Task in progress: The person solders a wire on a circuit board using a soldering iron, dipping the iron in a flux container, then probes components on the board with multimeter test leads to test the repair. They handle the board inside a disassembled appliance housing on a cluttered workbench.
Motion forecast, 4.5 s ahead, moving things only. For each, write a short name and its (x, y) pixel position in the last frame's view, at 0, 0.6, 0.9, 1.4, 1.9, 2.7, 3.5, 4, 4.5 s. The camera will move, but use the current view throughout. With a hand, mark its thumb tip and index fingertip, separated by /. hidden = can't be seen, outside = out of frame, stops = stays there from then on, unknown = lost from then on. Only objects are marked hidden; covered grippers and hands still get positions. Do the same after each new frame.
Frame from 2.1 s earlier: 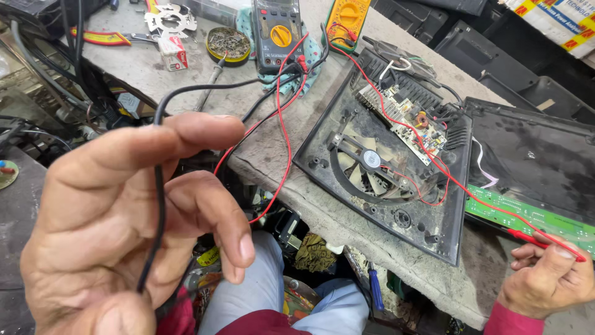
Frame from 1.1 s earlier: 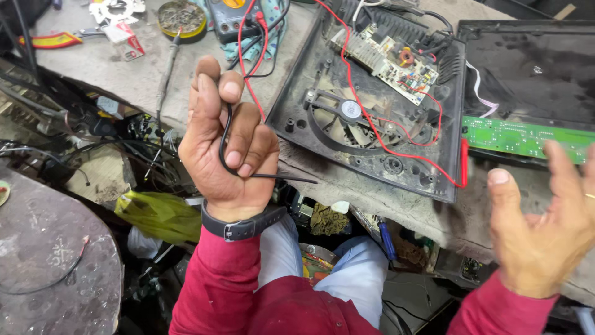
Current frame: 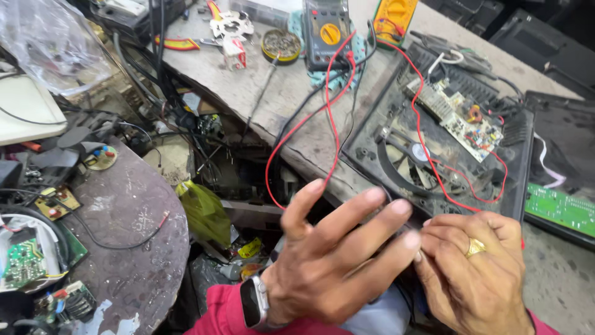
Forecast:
black multimeter lead wire: (372, 179) (307, 122) (228, 120) (230, 122) (344, 112) (333, 174) (350, 186) (343, 175) (368, 135)
round yellow flux tin: (280, 46) (280, 46) (280, 46) (281, 37) (416, 150) (438, 225) (458, 247) outside (588, 301)
left hand: (384, 265)/(393, 240) (333, 165)/(338, 157) (313, 109)/(313, 101) (315, 103)/(308, 99) (354, 140)/(350, 128) (438, 209)/(431, 205) (466, 234)/(458, 229) (411, 198)/(407, 187) (360, 157)/(364, 145)
right hand: (413, 244)/(421, 239) (359, 164)/(362, 158) (333, 58)/(335, 49) (297, 54)/(267, 7) (403, 182)/(439, 93) (420, 256)/(469, 184) (441, 277)/(502, 214) (572, 300)/outside outside

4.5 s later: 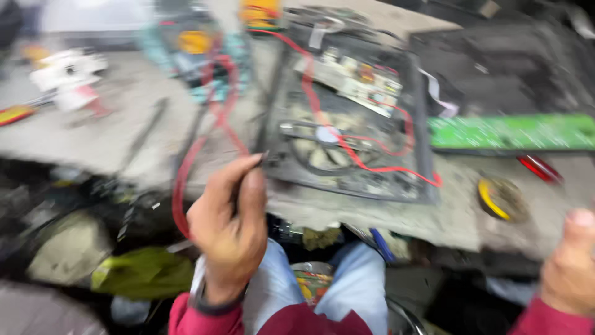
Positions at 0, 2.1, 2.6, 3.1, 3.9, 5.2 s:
black multimeter lead wire: (256, 149) hidden (411, 156) (402, 156) stops
left hand: (258, 176)/(257, 160) (514, 166)/(540, 140) (508, 201)/(520, 190) (506, 205)/(508, 196) (504, 206)/(507, 196) (493, 201)/(500, 192)
right hand: (575, 225)/(558, 228) outside outside outside outside outside

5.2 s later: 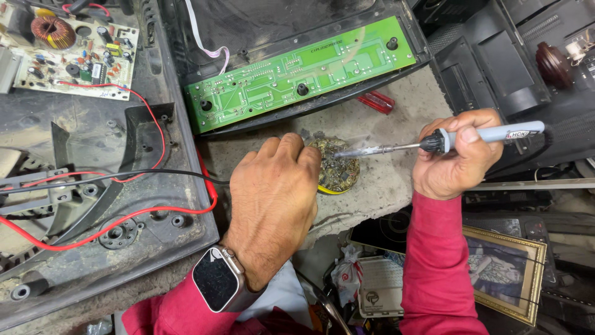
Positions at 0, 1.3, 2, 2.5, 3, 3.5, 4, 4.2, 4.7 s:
soldering iron with light blue handle: (437, 141) (426, 135) (424, 136) (424, 136) (424, 136) (432, 136) stops
left hand: (303, 181)/(307, 166) (307, 176)/(307, 164) (306, 175)/(308, 162) (304, 176)/(307, 160) (303, 171)/(308, 159) (309, 167)/(308, 158) (305, 168)/(308, 157) (305, 167)/(308, 157) (300, 171)/(306, 156)
right hand: (477, 128)/(460, 131) (456, 112)/(444, 129) (455, 111)/(441, 130) (455, 112)/(444, 128) (456, 113)/(445, 128) (464, 114)/(450, 129) (460, 112)/(448, 127) (460, 111)/(446, 129) (466, 113)/(448, 129)

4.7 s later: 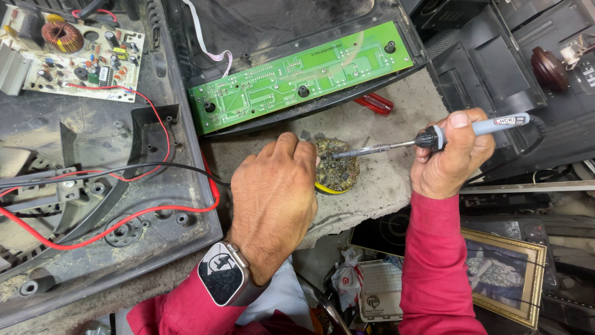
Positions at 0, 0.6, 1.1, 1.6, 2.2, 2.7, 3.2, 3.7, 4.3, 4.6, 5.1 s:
black multimeter lead wire: (149, 164) (147, 164) (148, 164) (151, 164) (146, 168) (152, 170) (150, 167) (146, 167) (148, 167) (143, 165) (93, 273)
soldering iron with light blue handle: (431, 139) (427, 139) (428, 140) (437, 139) (441, 176) (436, 201) (413, 195) (412, 196) (438, 197) (480, 214) (493, 275)
left hand: (301, 172)/(307, 158) (311, 168)/(308, 160) (312, 165)/(306, 160) (310, 167)/(309, 157) (306, 178)/(310, 166) (304, 181)/(307, 175) (305, 179)/(307, 174) (305, 178)/(307, 173) (303, 180)/(304, 174) (319, 172)/(312, 166) (294, 321)/(298, 302)
right hand: (464, 116)/(447, 132) (459, 117)/(444, 133) (460, 118)/(448, 131) (472, 119)/(454, 133) (462, 179)/(462, 168) (430, 219)/(457, 207) (413, 211)/(430, 202) (414, 211)/(431, 202) (442, 212)/(460, 205) (486, 230)/(507, 223) (500, 295)/(520, 292)

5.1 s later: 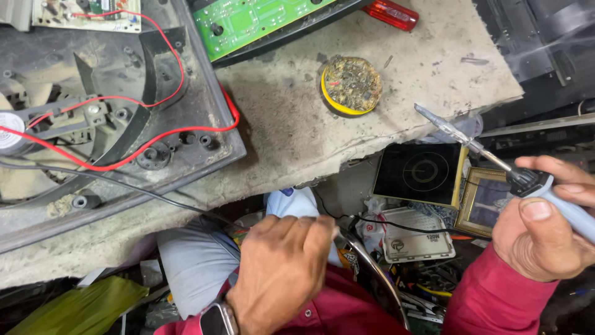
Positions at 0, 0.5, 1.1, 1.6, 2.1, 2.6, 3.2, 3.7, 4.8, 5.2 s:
black multimeter lead wire: (139, 190) (117, 212) (122, 202) (124, 200) (121, 199) (119, 199) (121, 199) (123, 199) (119, 198) (117, 196)
soldering iron with light blue handle: (530, 182) (494, 200) (429, 201) (427, 194) (422, 191) (409, 204) (426, 198) (418, 207) (410, 201) (407, 202)
left hand: (325, 232)/(328, 214) (304, 184)/(295, 176) (305, 170)/(296, 163) (304, 173)/(294, 162) (304, 173)/(295, 164) (302, 174)/(296, 168) (304, 170)/(294, 159) (304, 172)/(295, 157) (299, 180)/(293, 163) (299, 181)/(292, 164)
right hand: (536, 201)/(559, 195) (502, 213)/(526, 211) (440, 215)/(457, 203) (437, 204)/(453, 190) (430, 200)/(444, 188) (414, 216)/(429, 200) (429, 211)/(449, 194) (421, 220)/(444, 209) (414, 211)/(431, 196) (414, 213)/(431, 198)

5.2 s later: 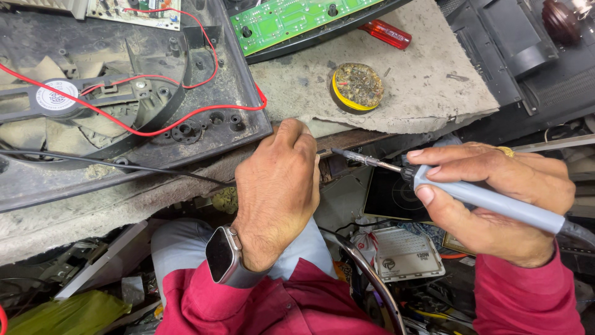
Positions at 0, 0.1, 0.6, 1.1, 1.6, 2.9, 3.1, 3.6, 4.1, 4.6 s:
black multimeter lead wire: (149, 169) (149, 169) (151, 170) (151, 170) (151, 170) (196, 185) (187, 182) (222, 178) (317, 141) (294, 146)
soldering iron with light blue handle: (415, 175) (419, 176) (418, 176) (416, 177) (419, 174) (506, 174) (464, 147) (442, 141) stops
left hand: (313, 167)/(309, 150) (312, 166)/(308, 150) (312, 164)/(308, 148) (308, 165)/(308, 148) (308, 165)/(308, 149) (311, 165)/(307, 157) (310, 165)/(306, 157) (325, 176)/(315, 166) (316, 143)/(311, 139) (287, 150)/(282, 148)
right hand: (421, 182)/(436, 167) (423, 182)/(439, 167) (421, 181)/(436, 168) (421, 183)/(436, 169) (422, 181)/(439, 166) (517, 177)/(522, 175) (474, 148)/(478, 147) (417, 164)/(417, 155) (344, 212)/(347, 208) (350, 211)/(353, 207)

